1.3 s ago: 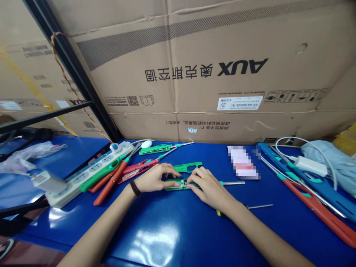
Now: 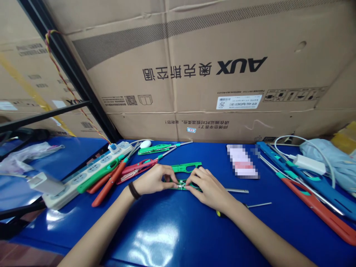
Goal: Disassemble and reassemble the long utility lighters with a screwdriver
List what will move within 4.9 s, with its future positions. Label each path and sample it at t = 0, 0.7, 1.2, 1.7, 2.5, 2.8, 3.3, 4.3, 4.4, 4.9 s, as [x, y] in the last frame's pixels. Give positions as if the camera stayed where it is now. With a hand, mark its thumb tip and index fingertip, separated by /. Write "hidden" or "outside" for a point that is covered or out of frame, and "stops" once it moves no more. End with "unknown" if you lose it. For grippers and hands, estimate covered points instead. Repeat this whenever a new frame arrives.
green utility lighter with metal nozzle: [186, 187] [185, 186] [185, 186] [186, 186] [190, 186] [192, 186] [195, 187] [194, 184] [194, 184] [191, 184]
left hand: [179, 187]/[178, 186] [178, 189]/[177, 186] [176, 188]/[175, 185] [176, 188]/[175, 184] [178, 182]/[180, 177] [178, 182]/[182, 180] [188, 181]/[193, 178] [187, 177]/[190, 176] [187, 178]/[190, 176] [175, 170]/[179, 161]
right hand: [187, 186]/[187, 186] [188, 187]/[186, 187] [188, 186]/[187, 187] [189, 186]/[187, 187] [196, 170]/[192, 174] [221, 163]/[222, 174] [210, 185]/[210, 187] [218, 187]/[220, 186] [219, 190]/[218, 183] [214, 184]/[211, 180]

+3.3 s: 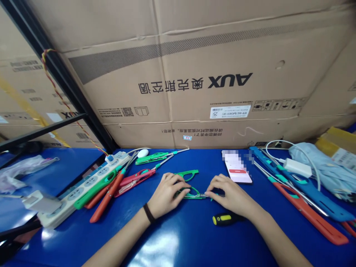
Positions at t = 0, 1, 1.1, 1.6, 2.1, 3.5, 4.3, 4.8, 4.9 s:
green lighter casing half: [184, 175] [184, 175] [184, 175] [181, 176] [180, 174] [183, 191] stops
left hand: [187, 190]/[191, 187] [185, 186]/[188, 184] [186, 187]/[188, 184] [174, 178]/[176, 169] [175, 180]/[179, 174] [182, 199]/[182, 188] [180, 200]/[180, 189] stops
right hand: [207, 192]/[207, 195] [214, 195]/[216, 194] [216, 198]/[215, 191] [211, 191]/[209, 188] [211, 185]/[209, 184] [204, 196]/[201, 191] [203, 197]/[201, 195] stops

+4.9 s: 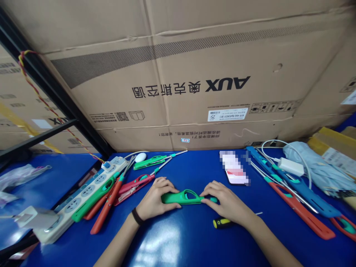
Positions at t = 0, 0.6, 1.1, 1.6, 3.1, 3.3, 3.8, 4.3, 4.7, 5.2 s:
green utility lighter with metal nozzle: [190, 200] [189, 200] [187, 200] [187, 200] [188, 197] [188, 198] [193, 191] [193, 191] [194, 193] [196, 199]
left hand: [181, 208]/[180, 194] [180, 211]/[180, 194] [179, 212]/[179, 195] [177, 211]/[178, 195] [179, 202]/[182, 195] [180, 204]/[181, 200] [177, 197]/[179, 188] [177, 194]/[177, 188] [180, 199]/[176, 198] [187, 203]/[193, 189]
right hand: [203, 200]/[201, 199] [203, 201]/[199, 198] [202, 200]/[198, 198] [201, 201]/[196, 198] [200, 197]/[195, 194] [198, 203]/[190, 192] [205, 193]/[201, 190] [206, 192]/[202, 190] [207, 192]/[203, 190] [205, 193]/[201, 195]

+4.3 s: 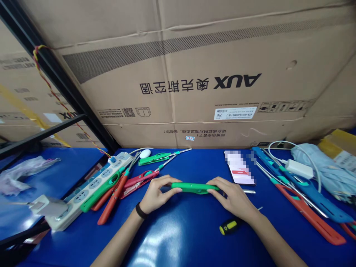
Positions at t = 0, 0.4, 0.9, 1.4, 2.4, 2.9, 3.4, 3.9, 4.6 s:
green utility lighter with metal nozzle: [197, 188] [199, 190] [200, 196] [196, 196] [197, 196] [195, 203] [191, 199] [187, 195] [193, 200]
left hand: [181, 191]/[181, 185] [184, 195]/[180, 194] [191, 200]/[197, 187] [191, 204]/[194, 193] [191, 200]/[193, 194] [199, 209]/[195, 202] [195, 208]/[188, 199] [190, 204]/[186, 189] [192, 205]/[190, 192]
right hand: [211, 190]/[207, 188] [211, 191]/[207, 188] [210, 191]/[205, 192] [206, 198]/[202, 194] [207, 196]/[206, 196] [200, 204]/[199, 201] [207, 201]/[203, 197] [208, 199]/[205, 193] [206, 199]/[210, 204]

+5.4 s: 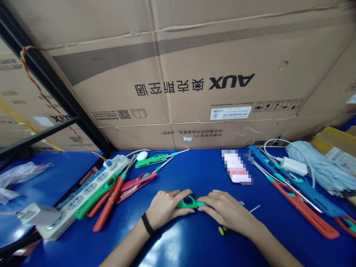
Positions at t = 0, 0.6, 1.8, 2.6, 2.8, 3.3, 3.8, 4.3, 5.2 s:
green utility lighter with metal nozzle: [189, 204] [186, 205] [188, 198] [201, 195] [200, 196] [200, 194] [205, 188] [215, 182] [196, 205]
left hand: [193, 213]/[191, 192] [190, 215]/[190, 195] [194, 209]/[192, 190] [158, 176]/[164, 174] [150, 172]/[154, 172] [191, 201]/[194, 188] [175, 177]/[178, 176] [167, 172]/[167, 174] [182, 217]/[186, 203]
right hand: [200, 207]/[198, 205] [198, 210]/[194, 208] [198, 203]/[191, 197] [217, 197]/[216, 195] [213, 203]/[218, 201] [209, 197]/[207, 195] [217, 178]/[215, 182] [227, 169]/[230, 176] [205, 184]/[212, 194]

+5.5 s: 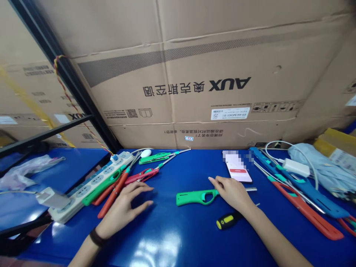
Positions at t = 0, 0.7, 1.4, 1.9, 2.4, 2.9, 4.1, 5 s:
green utility lighter with metal nozzle: [201, 197] [201, 197] [190, 195] [198, 188] [197, 191] [195, 194] [196, 193] [192, 195]
left hand: [151, 202]/[154, 191] [105, 193]/[107, 190] [160, 204]/[161, 192] [187, 194]/[183, 189] [184, 191]/[180, 192] [187, 201]/[186, 191] [186, 199]/[186, 191] [191, 179]/[192, 180]
right hand: [210, 179]/[220, 192] [211, 185]/[217, 191] [210, 194]/[203, 191] [220, 185]/[212, 184] [216, 189]/[210, 186] [211, 192]/[206, 189] [279, 177]/[282, 185] [192, 182]/[190, 184]

